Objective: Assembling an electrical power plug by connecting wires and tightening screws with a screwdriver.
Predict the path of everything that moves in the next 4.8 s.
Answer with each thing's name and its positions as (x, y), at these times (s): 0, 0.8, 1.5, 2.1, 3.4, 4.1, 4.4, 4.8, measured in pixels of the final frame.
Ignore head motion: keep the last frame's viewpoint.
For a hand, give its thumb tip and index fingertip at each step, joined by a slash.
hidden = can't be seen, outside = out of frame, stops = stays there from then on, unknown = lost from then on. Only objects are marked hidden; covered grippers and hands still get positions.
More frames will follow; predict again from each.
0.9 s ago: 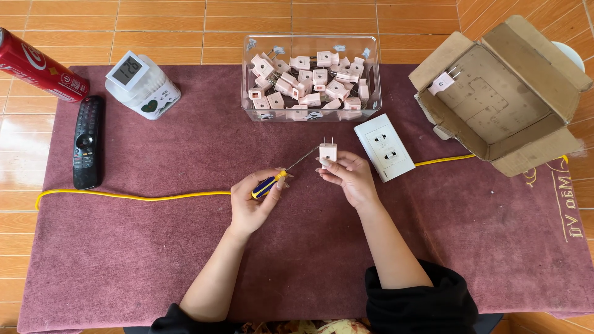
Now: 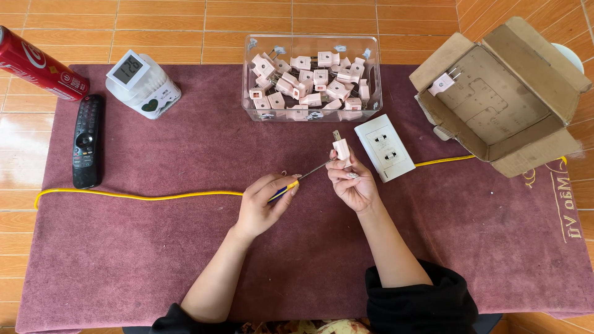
pink two-prong plug: (342, 149) (333, 152) (331, 150) (332, 150) (328, 151) stops
yellow and blue screwdriver: (293, 185) (291, 180) (293, 183) (294, 181) (287, 175) stops
left hand: (294, 189)/(298, 181) (289, 184)/(292, 178) (292, 188)/(294, 180) (293, 185)/(294, 178) (288, 178)/(275, 149) (273, 170)/(263, 146) (273, 169)/(262, 147) (279, 173)/(275, 150)
right hand: (352, 152)/(334, 151) (341, 153)/(327, 149) (327, 161)/(331, 151) stops

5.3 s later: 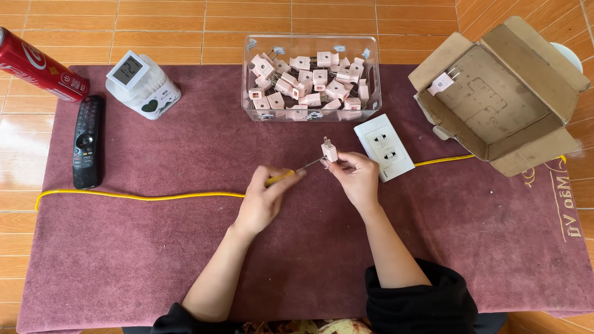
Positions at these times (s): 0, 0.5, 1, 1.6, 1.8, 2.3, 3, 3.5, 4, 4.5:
yellow and blue screwdriver: (289, 173) (290, 174) (288, 177) (287, 174) (288, 174) (290, 174) (295, 180) (293, 180) (295, 185) (288, 185)
left hand: (285, 183)/(300, 175) (285, 181)/(302, 179) (286, 182)/(303, 177) (282, 180)/(294, 170) (283, 174)/(292, 167) (294, 182)/(296, 170) (295, 183)/(304, 187) (289, 180)/(302, 190) (290, 183)/(303, 194) (285, 178)/(296, 183)

